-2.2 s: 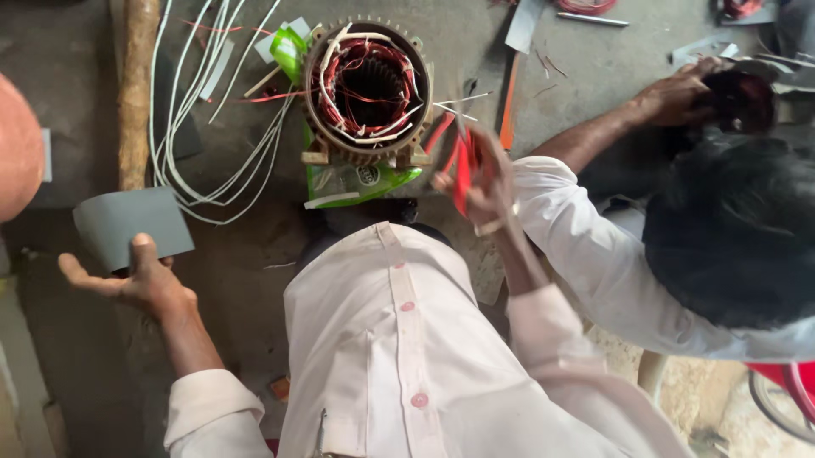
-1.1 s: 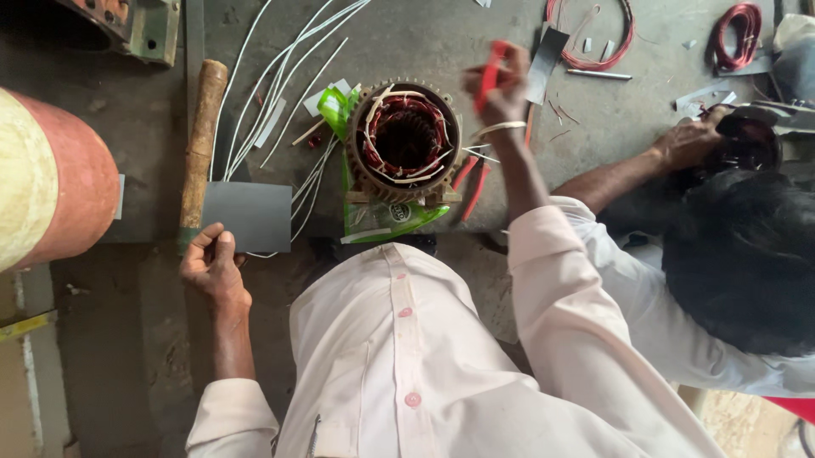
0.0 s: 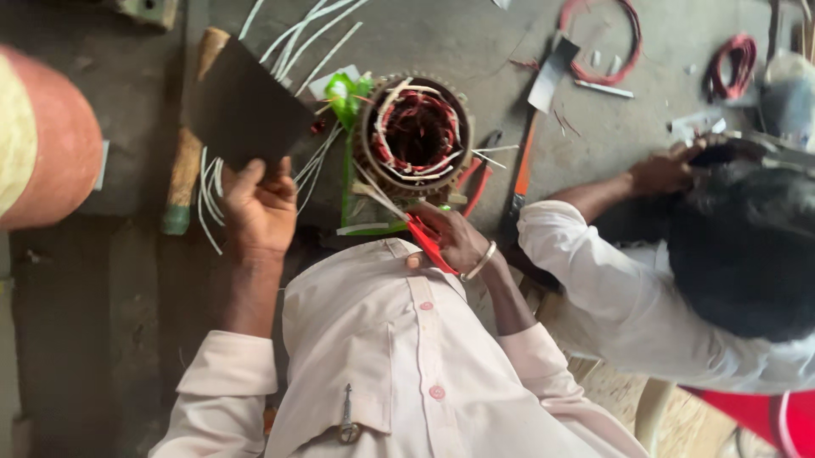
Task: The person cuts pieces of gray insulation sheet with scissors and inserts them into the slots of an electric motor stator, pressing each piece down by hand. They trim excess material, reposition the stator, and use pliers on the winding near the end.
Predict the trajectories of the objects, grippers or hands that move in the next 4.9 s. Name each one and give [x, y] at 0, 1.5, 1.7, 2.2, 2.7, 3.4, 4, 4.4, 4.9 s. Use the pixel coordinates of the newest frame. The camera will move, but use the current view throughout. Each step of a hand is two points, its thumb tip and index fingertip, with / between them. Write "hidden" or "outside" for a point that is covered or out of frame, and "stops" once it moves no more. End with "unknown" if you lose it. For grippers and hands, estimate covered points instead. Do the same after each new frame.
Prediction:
red-handled scissors: [414, 226] [342, 215] [343, 212] [350, 207] [346, 210] [347, 201] [347, 204] [332, 187] [287, 177]
large gray insulation sheet: [248, 108] [280, 119] [285, 120] [290, 127] [323, 130] [335, 135] [274, 100] [279, 96] [258, 98]
narrow gray insulation strip: hidden hidden hidden hidden hidden hidden [235, 134] [228, 117] [209, 116]
left hand: [260, 161]/[242, 144] [293, 177]/[286, 178] [298, 178]/[292, 177] [282, 168]/[279, 166] [294, 170]/[290, 168] [306, 174]/[303, 171] [258, 122]/[252, 119] [250, 104]/[237, 97] [229, 112]/[216, 105]
right hand: [407, 265]/[407, 216] [351, 246]/[338, 213] [351, 244]/[337, 211] [360, 244]/[349, 207] [356, 245]/[346, 211] [357, 236]/[349, 205] [358, 237]/[357, 211] [341, 220]/[339, 192] [290, 209]/[297, 190]

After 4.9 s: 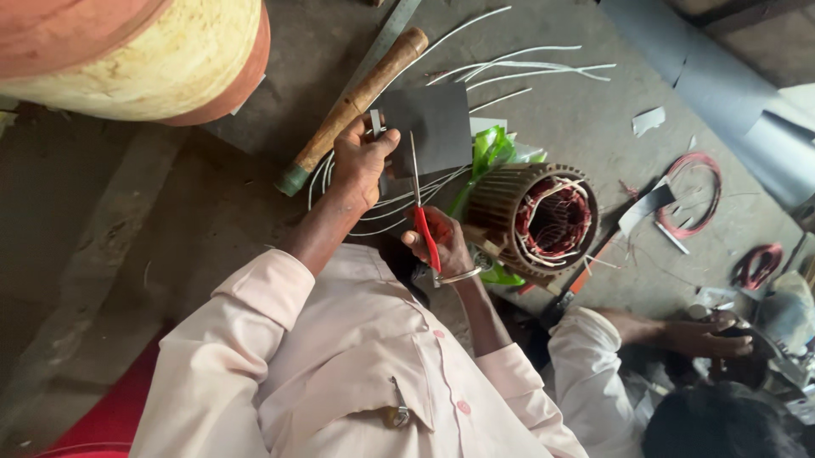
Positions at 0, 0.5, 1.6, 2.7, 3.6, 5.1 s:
red-handled scissors: [419, 210] [416, 206] [409, 209] [411, 202] [450, 238] [450, 238]
large gray insulation sheet: [425, 130] [435, 162] [434, 175] [435, 174] [435, 174] hidden
small gray insulation piece: hidden hidden hidden [389, 112] [500, 181] hidden
narrow gray insulation strip: [377, 123] [387, 147] hidden hidden hidden hidden
left hand: [397, 130]/[388, 117] [403, 164]/[400, 155] [418, 170]/[401, 148] [388, 121]/[398, 114] [504, 192]/[504, 177] [545, 195]/[565, 196]
right hand: [405, 237]/[406, 216] [399, 229]/[402, 214] [387, 232]/[394, 217] [392, 215]/[427, 197] [540, 260]/[581, 234] [524, 276]/[533, 267]

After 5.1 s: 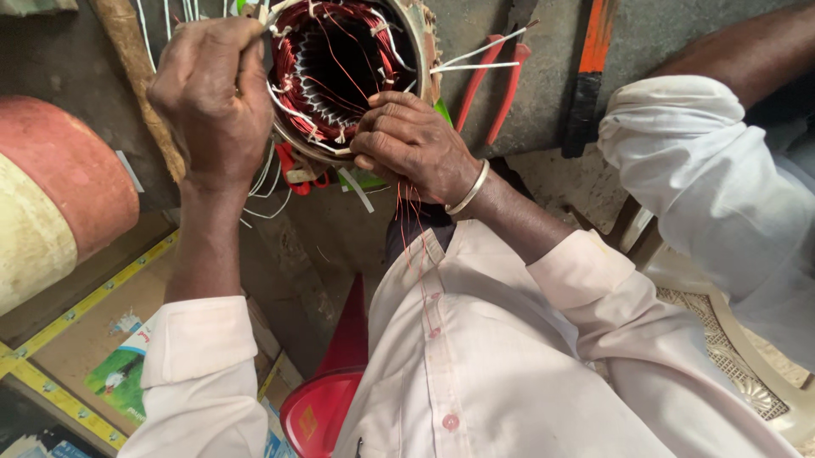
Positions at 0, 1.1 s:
left hand: [250, 46]/[251, 29] [269, 32]/outside

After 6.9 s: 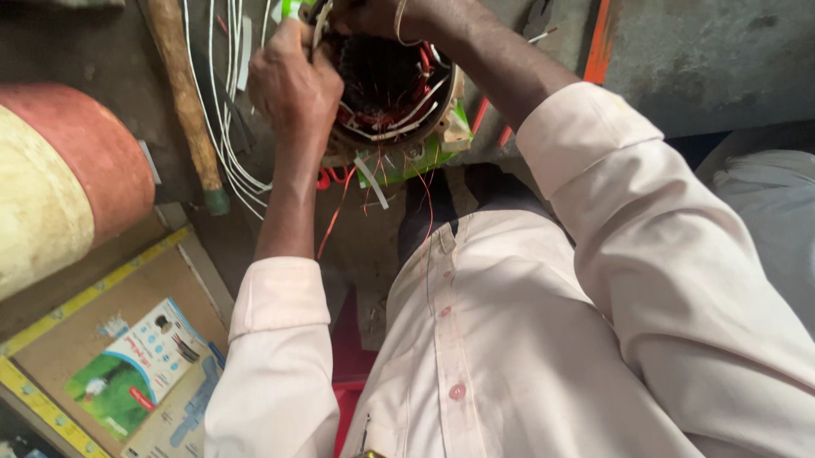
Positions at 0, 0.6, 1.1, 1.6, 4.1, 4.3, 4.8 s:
small gray insulation piece: hidden hidden hidden hidden [322, 47] [329, 21] [297, 279]
motor stator with copper windings: [385, 79] [382, 84] [373, 79] [367, 79] [379, 68] [377, 59] [377, 59]
left hand: [318, 45]/[311, 48] [304, 69]/[299, 46] [303, 56]/[300, 51] [295, 66]/[287, 54] [354, 101]/[320, 77] [312, 87]/[283, 65] [312, 209]/[324, 203]

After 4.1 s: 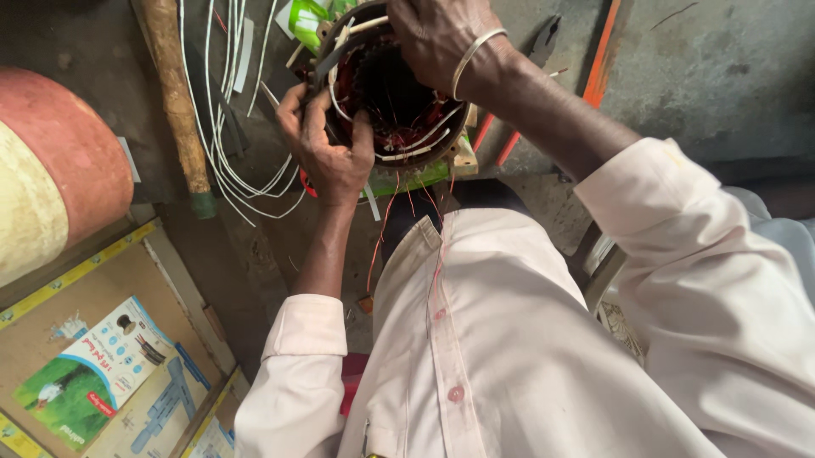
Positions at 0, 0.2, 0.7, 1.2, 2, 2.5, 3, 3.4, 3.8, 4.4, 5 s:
red-handled scissors: [306, 178] [306, 178] [306, 178] [292, 153] [285, 222] [268, 261] [307, 239] [289, 249] [313, 235] [283, 228] [289, 252]
small gray insulation piece: [334, 60] [348, 38] [305, 296] [236, 288] [174, 237] [211, 229] [238, 209] [262, 234] [251, 241] [225, 224] [229, 217]
left hand: [363, 116]/[330, 89] [327, 103]/[296, 77] [321, 224]/[331, 218] [231, 235]/[237, 219] [173, 234]/[194, 238] [214, 229]/[229, 232] [238, 213]/[256, 219] [266, 209]/[271, 207] [255, 217]/[259, 216] [251, 250]/[250, 235] [250, 222]/[256, 217]
right hand: [408, 29]/outside [412, 23]/[417, 15] [339, 261]/[307, 240] [304, 198]/[294, 172] [294, 250]/[290, 203] [294, 296]/[286, 242] [324, 276]/[325, 222] [300, 288]/[305, 223] [327, 270]/[321, 216] [272, 255]/[285, 209] [287, 290]/[301, 231]

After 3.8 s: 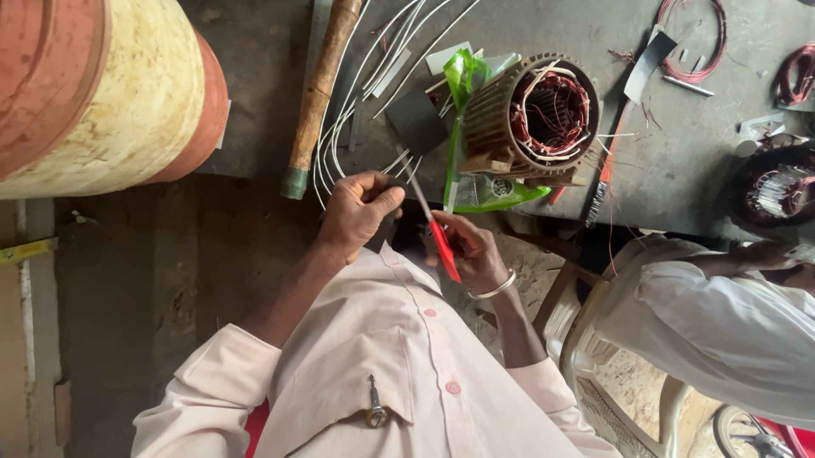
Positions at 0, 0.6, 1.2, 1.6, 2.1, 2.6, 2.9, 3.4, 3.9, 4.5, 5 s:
red-handled scissors: [433, 224] [452, 195] [433, 225] [467, 245] [493, 291] [470, 241] [444, 216] [427, 220] [424, 219] [425, 214] [426, 212]
large gray insulation sheet: [418, 121] [418, 121] [418, 121] [418, 121] [421, 132] [422, 157] [402, 172] [383, 175] [384, 191] [414, 138] [419, 143]
small gray insulation piece: [385, 216] [395, 186] [386, 185] hidden hidden hidden hidden hidden hidden hidden hidden
left hand: [404, 192]/[404, 193] [417, 211]/[410, 201] [416, 189]/[410, 191] [382, 176]/[387, 173] [409, 155]/[444, 109] [415, 137]/[422, 127] [397, 148]/[407, 135] [378, 149]/[389, 133] [385, 166]/[392, 152] [388, 130]/[382, 139] [397, 139]/[392, 145]
right hand: [426, 264]/[434, 213] [421, 225]/[441, 187] [415, 266]/[425, 218] [450, 275]/[461, 244] [481, 318]/[487, 292] [464, 273]/[463, 242] [440, 253]/[437, 214] [419, 256]/[422, 223] [412, 248]/[420, 217] [416, 247]/[415, 216] [416, 240]/[415, 212]

